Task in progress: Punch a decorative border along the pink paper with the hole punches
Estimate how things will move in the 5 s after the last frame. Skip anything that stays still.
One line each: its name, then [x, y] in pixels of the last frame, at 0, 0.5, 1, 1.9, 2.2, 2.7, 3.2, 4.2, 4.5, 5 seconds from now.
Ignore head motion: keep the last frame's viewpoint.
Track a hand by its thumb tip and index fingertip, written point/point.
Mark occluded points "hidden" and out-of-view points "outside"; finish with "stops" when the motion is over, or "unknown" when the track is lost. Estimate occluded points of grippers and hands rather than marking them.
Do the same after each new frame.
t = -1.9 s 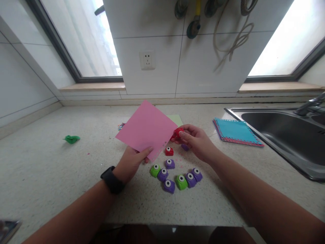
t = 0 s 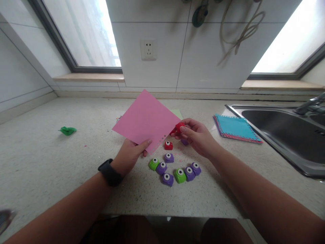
red hole punch: [180, 127] [176, 131] [172, 134] [171, 135] stops
left hand: [151, 140]/[146, 147] [153, 140]/[147, 153] [155, 143]/[148, 152] [156, 144]/[155, 147] stops
right hand: [179, 128]/[178, 127] [175, 130]/[173, 133] [172, 131]/[172, 138] [169, 132]/[171, 140] stops

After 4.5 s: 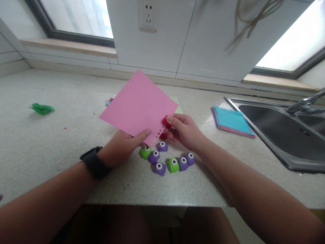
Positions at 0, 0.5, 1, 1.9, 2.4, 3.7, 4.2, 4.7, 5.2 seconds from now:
pink paper sheet: [139, 108] [139, 108] [139, 107] [138, 108] [147, 109] [156, 121] [156, 116] [158, 116] [153, 119]
red hole punch: [167, 121] [167, 121] [166, 121] [180, 117] [184, 134] [187, 147] stops
left hand: [151, 131]/[150, 131] [151, 131]/[150, 132] [151, 130]/[152, 128] [148, 131]/[143, 140] [150, 132]/[151, 129] [148, 138]/[153, 131] [149, 127]/[147, 138] [148, 129]/[150, 135] [149, 132]/[153, 131]
right hand: [166, 116]/[166, 127] [166, 116]/[167, 126] [166, 117]/[166, 127] [182, 108]/[177, 120] [181, 137]/[181, 141] [179, 124]/[181, 129] [179, 121]/[177, 121] [180, 119]/[178, 117] [179, 121]/[175, 118]

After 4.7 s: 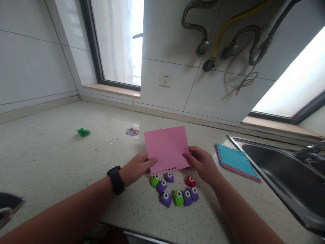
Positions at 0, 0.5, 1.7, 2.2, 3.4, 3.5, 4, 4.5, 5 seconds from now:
pink paper sheet: [167, 150] [164, 152] [143, 132] [145, 134] [151, 140] [151, 140] [151, 141] [152, 144] [154, 143]
green hole punch: hidden hidden [165, 150] [177, 143] [191, 148] [191, 148] [190, 150] [186, 152] [183, 154]
left hand: [160, 160]/[160, 165] [161, 163]/[163, 162] [149, 145]/[147, 152] [150, 146]/[146, 156] [157, 153]/[147, 168] [157, 154]/[148, 168] [155, 154]/[146, 169] [155, 158]/[149, 166] [157, 158]/[156, 158]
right hand: [184, 155]/[183, 152] [184, 156]/[181, 153] [169, 153]/[161, 147] [177, 147]/[176, 143] [188, 153]/[188, 145] [189, 153]/[189, 145] [186, 154]/[186, 146] [187, 150]/[182, 155] [182, 151]/[180, 159]

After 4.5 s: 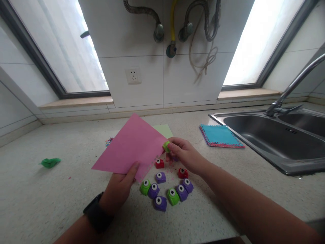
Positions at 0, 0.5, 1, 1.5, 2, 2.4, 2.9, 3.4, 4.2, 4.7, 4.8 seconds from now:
green hole punch: [167, 146] [165, 150] [162, 153] [161, 154] [160, 155] [160, 155] [160, 156] [164, 151] [171, 149] [182, 160] [184, 160]
left hand: [138, 163]/[135, 175] [140, 163]/[141, 163] [141, 162]/[142, 165] [141, 163]/[142, 161] [141, 163]/[143, 161] [141, 163]/[144, 160] [141, 163]/[143, 160] [140, 162]/[141, 164] [138, 162]/[135, 171] [138, 161]/[137, 169] [138, 161]/[137, 169]
right hand: [166, 144]/[164, 150] [162, 146]/[164, 155] [160, 150]/[162, 159] [157, 151]/[160, 160] [157, 153]/[161, 162] [156, 153]/[162, 162] [157, 154]/[163, 165] [162, 146]/[166, 156] [168, 151]/[169, 150] [178, 160]/[185, 162] [180, 160]/[190, 164]

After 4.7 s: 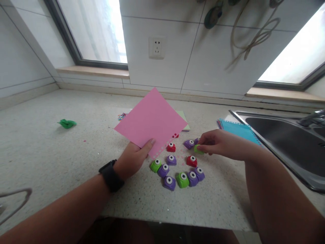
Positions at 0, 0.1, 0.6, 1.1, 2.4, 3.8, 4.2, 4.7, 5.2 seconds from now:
pink paper sheet: [152, 123] [152, 123] [147, 120] [143, 121] [141, 123] [137, 124] stops
green hole punch: [198, 149] [200, 150] [198, 156] stops
purple hole punch: [189, 144] [189, 144] [189, 144] [190, 144] [198, 118] [201, 126] stops
left hand: [154, 140]/[151, 147] [154, 139]/[151, 147] [152, 137]/[149, 142] [151, 137]/[146, 146] [156, 143]/[149, 152] [153, 144]/[143, 157] [153, 145]/[144, 155] [151, 143]/[149, 148] [151, 143]/[150, 145]
right hand: [196, 148]/[201, 152] [198, 148]/[206, 155] [195, 149]/[206, 158] [193, 147]/[184, 142] [201, 122]/[196, 117] [196, 135]/[198, 120] [195, 136]/[198, 122] [195, 133]/[197, 122] [195, 133]/[197, 122]

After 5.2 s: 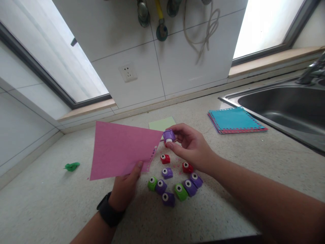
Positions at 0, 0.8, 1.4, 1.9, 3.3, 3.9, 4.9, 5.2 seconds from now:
pink paper sheet: [123, 150] [128, 146] [132, 147] stops
purple hole punch: [169, 137] [166, 139] [167, 141] [168, 141] [162, 147] stops
left hand: [140, 164]/[142, 165] [142, 163]/[142, 161] [143, 163]/[143, 159] [144, 163]/[145, 160] [145, 164]/[146, 161] [145, 165]/[148, 160] stops
right hand: [166, 145]/[168, 133] [165, 143]/[162, 138] [166, 142]/[162, 141] [165, 146]/[163, 141] [160, 146]/[164, 151] [159, 146]/[162, 151] stops

